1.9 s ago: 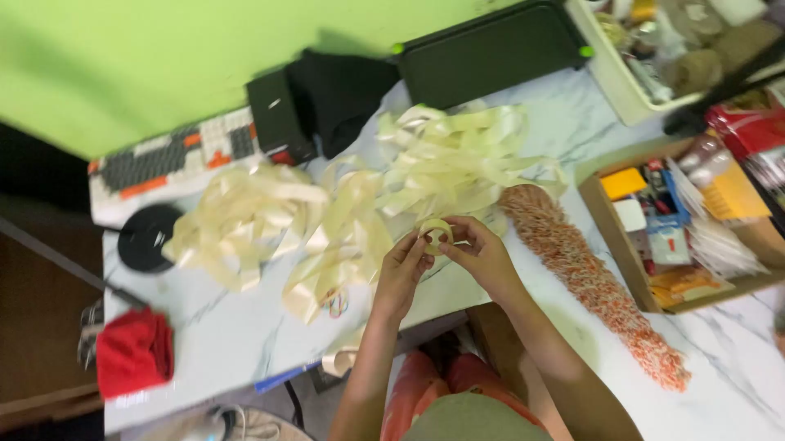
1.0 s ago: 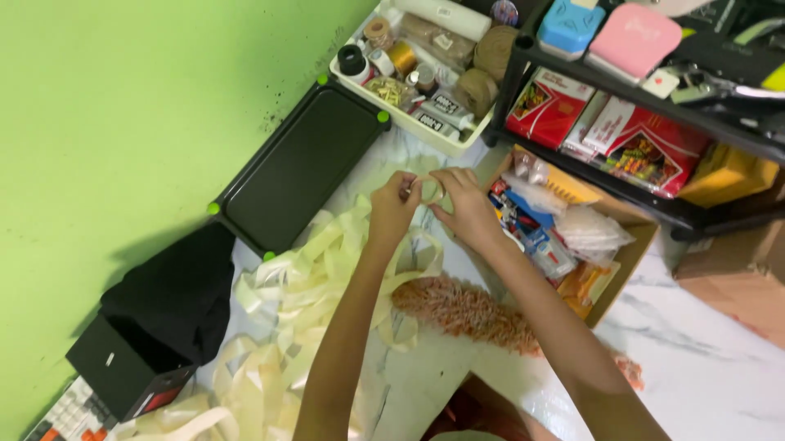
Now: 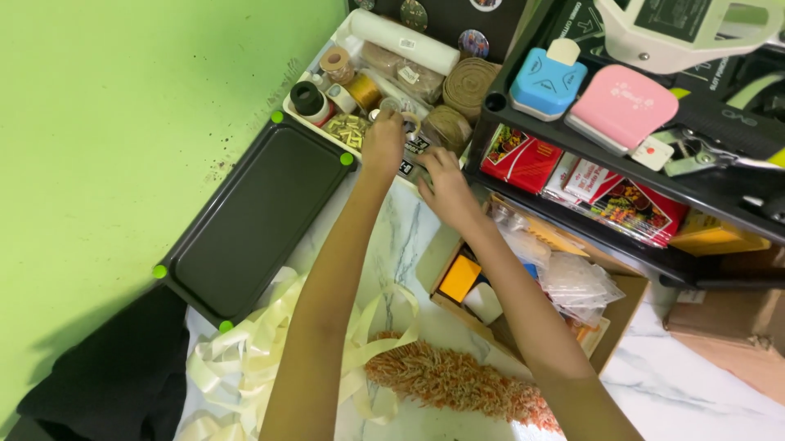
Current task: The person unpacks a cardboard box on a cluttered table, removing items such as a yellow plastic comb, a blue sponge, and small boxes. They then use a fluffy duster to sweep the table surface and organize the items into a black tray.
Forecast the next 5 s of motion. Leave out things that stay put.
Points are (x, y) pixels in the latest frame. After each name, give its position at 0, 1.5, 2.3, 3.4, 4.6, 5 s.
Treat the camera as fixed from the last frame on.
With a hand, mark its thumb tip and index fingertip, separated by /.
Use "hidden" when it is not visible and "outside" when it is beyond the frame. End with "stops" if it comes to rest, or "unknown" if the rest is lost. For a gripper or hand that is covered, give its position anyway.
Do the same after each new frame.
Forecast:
small roll of tape: (408, 125) (434, 142) stops
fluffy orange and white duster: (485, 392) outside (550, 411) outside outside outside
shallow cardboard box: (540, 292) (540, 292) (540, 292) (540, 292) (557, 333) (576, 362)
clear bag of white sticks: (577, 284) (577, 284) (577, 284) (577, 284) (565, 308) (619, 316)
left hand: (400, 125)/(399, 125) (375, 400)/(357, 369) (436, 401)/(434, 381) outside (636, 350)/(649, 317) (636, 338)/(615, 305)
right hand: (420, 180)/(417, 158) outside/(536, 440) (548, 439)/(547, 409) outside outside/(733, 433) outside/(727, 421)

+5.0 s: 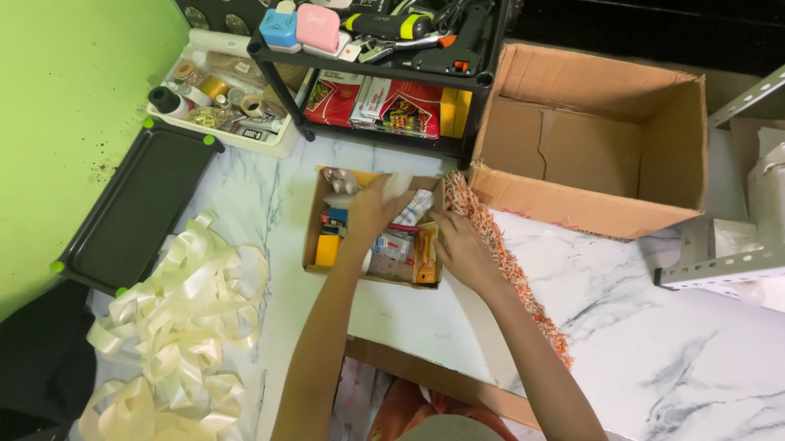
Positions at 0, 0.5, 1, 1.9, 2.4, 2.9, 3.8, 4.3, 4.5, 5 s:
clear bag of white sticks: (392, 187) (236, 221) (234, 189) (234, 189) (234, 189) hidden hidden hidden hidden hidden
blue sponge scraper with black edge: (337, 216) (337, 216) (339, 197) (261, 222) (255, 223) stops
yellow plastic comb: (363, 179) (363, 179) (363, 179) (331, 183) (276, 197) (264, 187) stops
clear packet of metal bits: (340, 181) (340, 181) (340, 181) (340, 181) (336, 192) (332, 203) (258, 211) (267, 271) (266, 281) (266, 281)
small orange box: (328, 250) (328, 250) (328, 250) (328, 250) (328, 250) (328, 250) (328, 250) (328, 250) (325, 249) (283, 261)
small grey plastic packet: (392, 247) (392, 247) (392, 247) (392, 247) (392, 247) (392, 247) (392, 247) (381, 243) (376, 241) (364, 236)
left hand: (405, 199)/(390, 182) (254, 237)/(225, 231) (294, 222)/(251, 196) (261, 233)/(246, 240) (263, 231)/(232, 219) (328, 225)/(328, 197) (251, 223)/(247, 209) (271, 268)/(242, 253) (307, 248)/(292, 231) (340, 252)/(341, 240)
right hand: (435, 243)/(433, 214) (358, 222)/(350, 195) (359, 207)/(345, 189) (348, 185)/(338, 171) (282, 205)/(264, 194) (344, 227)/(332, 189) (252, 231)/(263, 215) (370, 256)/(371, 219) (363, 274)/(368, 235) (371, 254)/(373, 226)

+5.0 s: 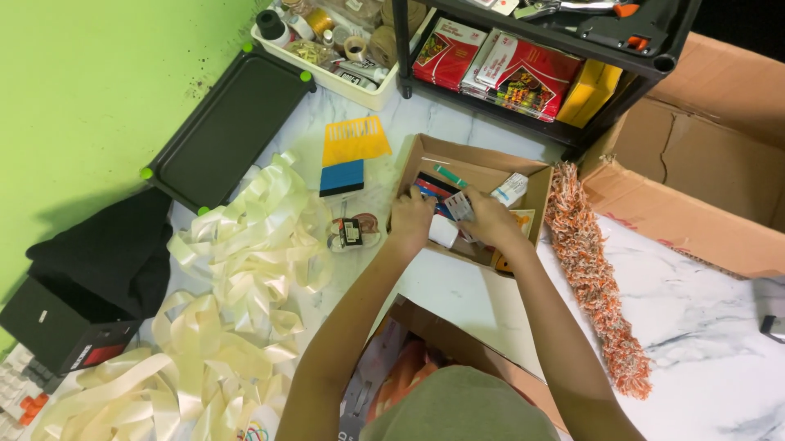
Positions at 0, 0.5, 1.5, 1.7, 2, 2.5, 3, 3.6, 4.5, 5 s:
small orange box: (366, 215) (322, 220) (317, 242) stops
small grey plastic packet: (459, 206) (356, 209) (368, 207) stops
bunch of red and blue pliers: (435, 196) (435, 196) (438, 205) (436, 208) (422, 184) (292, 291) (295, 269) (304, 270) stops
small white square case: (443, 230) (443, 230) (438, 228) (439, 228) (418, 204) (291, 290) (293, 293) stops
orange blister packet: (518, 233) (518, 233) (518, 233) (518, 233) (518, 233) (518, 233) (518, 233) (519, 228) (361, 222) (368, 239)
syringe in long white wrapper: (508, 191) (508, 191) (508, 191) (508, 191) (508, 191) (508, 191) (508, 191) (505, 190) (353, 194) (332, 227)
small green strip: (450, 176) (450, 176) (450, 176) (450, 176) (450, 176) (450, 176) (450, 176) (450, 176) (452, 197) hidden
small white strip: hidden hidden hidden hidden hidden (432, 202) (432, 202) (432, 202) (432, 202) (416, 204)
left hand: (419, 217)/(423, 205) (331, 223)/(316, 202) (421, 208)/(420, 186) (414, 208)/(410, 186) (394, 211)/(386, 195) (302, 284)/(294, 279) (327, 255)/(297, 241) (491, 222)/(490, 192) (365, 231)/(350, 214) (383, 212)/(375, 195)
right hand: (459, 225)/(465, 197) (359, 223)/(353, 187) (434, 237)/(445, 188) (435, 231)/(442, 188) (418, 201)/(427, 157) (310, 283)/(307, 261) (363, 258)/(355, 230) (512, 239)/(525, 192) (441, 200)/(443, 178) (432, 207)/(423, 183)

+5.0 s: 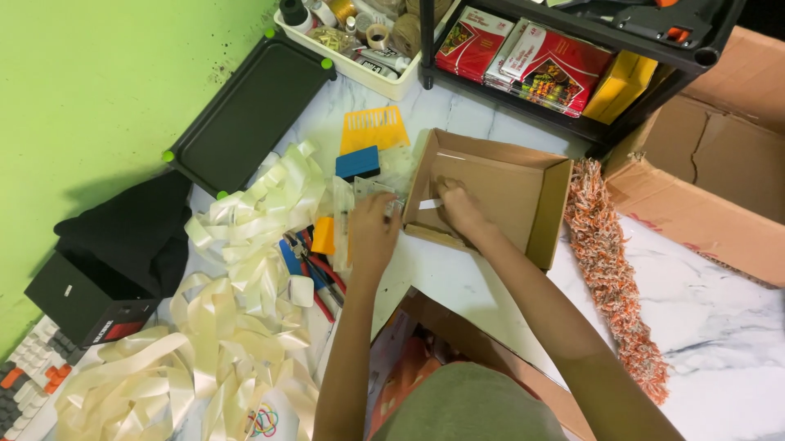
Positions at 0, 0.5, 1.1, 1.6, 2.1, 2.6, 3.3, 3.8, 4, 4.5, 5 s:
shallow cardboard box: (488, 200) (500, 199) (474, 177) (421, 162) (402, 166) (431, 156) (429, 150) (436, 160) (426, 147) (447, 163) (434, 148)
orange blister packet: (380, 238) (391, 268) stops
small green strip: hidden hidden hidden hidden (406, 189) (423, 205) (446, 229) stops
small white strip: (429, 205) (436, 207) hidden hidden (373, 205) hidden hidden hidden hidden hidden hidden
left hand: (396, 210)/(388, 194) (425, 198)/(424, 180) (405, 194)/(387, 167) (369, 195)/(343, 162) (359, 223)/(336, 188) (394, 221)/(379, 196) (392, 216)/(375, 196) (399, 218)/(384, 199) (392, 213)/(377, 195) (402, 221)/(388, 208) (387, 215)/(369, 199)
right hand: (446, 208)/(438, 183) (441, 193)/(451, 176) (415, 170)/(421, 162) (378, 204)/(373, 174) (421, 178)/(418, 172) (432, 187)/(428, 174) (420, 177)/(411, 161) (422, 160)/(420, 138) (435, 169)/(430, 152) (433, 171)/(434, 146) (423, 194)/(419, 176)

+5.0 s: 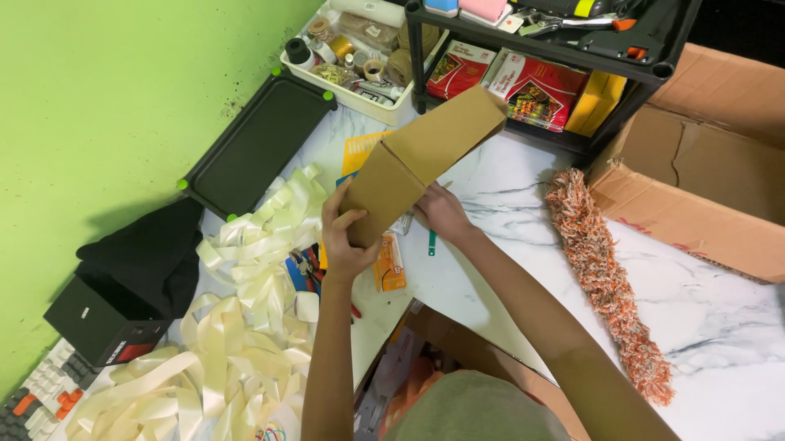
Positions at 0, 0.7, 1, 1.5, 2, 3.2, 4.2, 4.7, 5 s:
fluffy orange and white duster: (606, 285) (606, 285) (606, 285) (623, 286) (604, 253) outside outside (531, 394) (536, 369)
shallow cardboard box: (417, 162) (407, 164) (388, 161) (386, 173) (433, 247) outside (425, 423) outside outside
small white strip: hidden (411, 212) (459, 201) stops
small wooden stick: hidden hidden (445, 192) hidden hidden (465, 186) stops
left hand: (379, 227)/(360, 211) (360, 232)/(339, 216) (363, 233)/(344, 221) (363, 261)/(325, 247) (386, 325)/(351, 303) outside outside outside outside
right hand: (416, 209)/(411, 192) (424, 213)/(423, 209) (449, 221)/(445, 200) (598, 284)/(630, 251) (579, 293)/(599, 264) (440, 440)/(431, 406) (519, 440)/outside (533, 388)/(493, 380) (538, 377)/(507, 347)

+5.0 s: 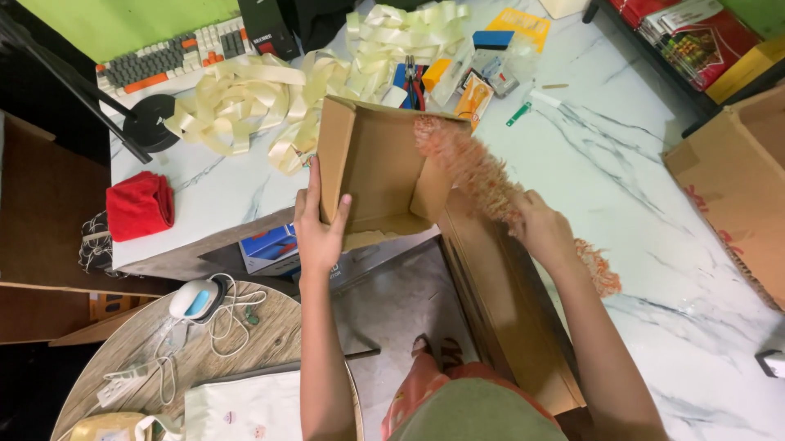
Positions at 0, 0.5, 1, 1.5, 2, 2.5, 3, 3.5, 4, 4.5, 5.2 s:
fluffy orange and white duster: (515, 206) (603, 249) (520, 212) (613, 222) (704, 288) (726, 371) (679, 396) (736, 367) (762, 333) (731, 256) (571, 115)
shallow cardboard box: (386, 172) (389, 190) (401, 208) (488, 162) (574, 190) (624, 259) outside outside outside outside outside
left hand: (350, 201)/(313, 160) (344, 232)/(324, 202) (354, 240)/(334, 224) (425, 189)/(411, 180) (501, 173)/(492, 170) (577, 192)/(567, 196) (679, 139)/(693, 124) outside (774, 148)/outside (752, 132)/(772, 130) (478, 90)/(486, 70)
right hand: (511, 229)/(504, 192) (571, 251)/(563, 210) (520, 224)/(526, 195) (600, 242)/(627, 216) (683, 299)/(715, 284) (698, 391)/(739, 391) (668, 390)/(709, 396) (707, 381)/(740, 374) (734, 352)/(766, 337) (708, 274)/(733, 252) (561, 143)/(580, 117)

